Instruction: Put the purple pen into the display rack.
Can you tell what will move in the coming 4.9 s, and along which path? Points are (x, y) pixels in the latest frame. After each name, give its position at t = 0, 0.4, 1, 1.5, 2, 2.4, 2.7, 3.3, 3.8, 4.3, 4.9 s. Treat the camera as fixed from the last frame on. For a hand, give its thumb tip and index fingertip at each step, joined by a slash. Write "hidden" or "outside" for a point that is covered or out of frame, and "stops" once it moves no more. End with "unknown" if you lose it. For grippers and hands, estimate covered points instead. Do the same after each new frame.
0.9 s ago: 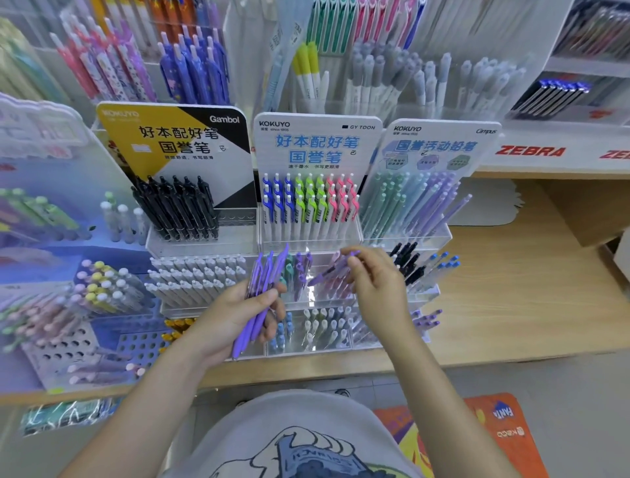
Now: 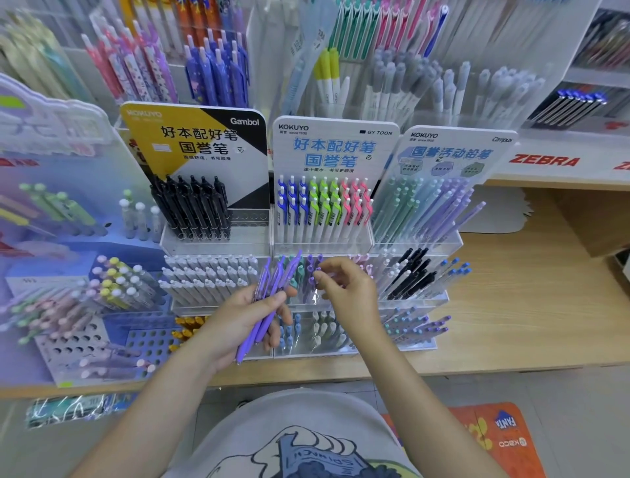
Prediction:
purple pen: (280, 294) (287, 293) (367, 268) (332, 285) (320, 280) hidden hidden hidden hidden hidden hidden
purple pen: (264, 306) (271, 305) (282, 293) (280, 295) (288, 291) (340, 274) (373, 259) (338, 259) (328, 269) (332, 268) hidden
purple pen: (254, 307) (259, 309) (266, 308) (262, 310) (264, 311) (288, 301) (277, 301) (270, 296) (271, 296) (284, 296) (363, 261)
left hand: (285, 293)/(296, 293) (292, 296)/(303, 290) (294, 293)/(300, 290) (285, 289)/(299, 295) (293, 294)/(300, 299) (317, 286)/(320, 292) (296, 265)/(314, 284) (284, 259)/(305, 279) (284, 259)/(304, 278) (293, 268)/(307, 285) (319, 282)/(301, 236)
right hand: (317, 273)/(319, 268) (324, 268)/(325, 259) (394, 255)/(384, 244) (342, 280)/(337, 275) (321, 279)/(323, 273) (355, 260)/(352, 261) (394, 244)/(393, 240) (342, 250)/(341, 241) (327, 255)/(327, 252) (339, 254)/(333, 245) (376, 251)/(375, 246)

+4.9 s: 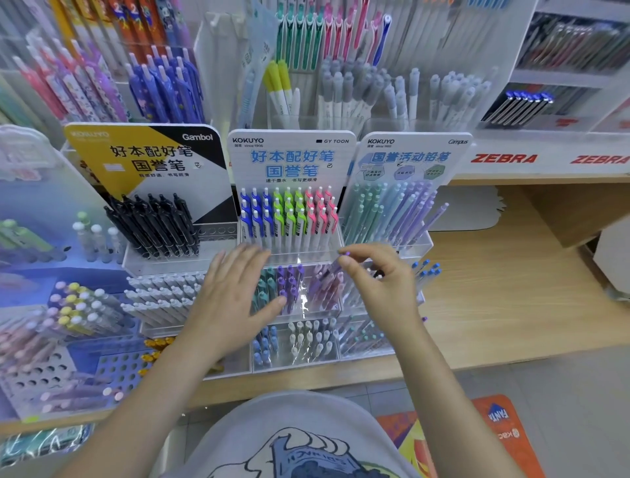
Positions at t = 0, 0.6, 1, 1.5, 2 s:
purple pen: (329, 270) (303, 280) stops
right hand: (342, 259)/(340, 254) (307, 271)/(307, 263) (306, 276)/(307, 270) (303, 276)/(305, 266) (302, 296)/(300, 270)

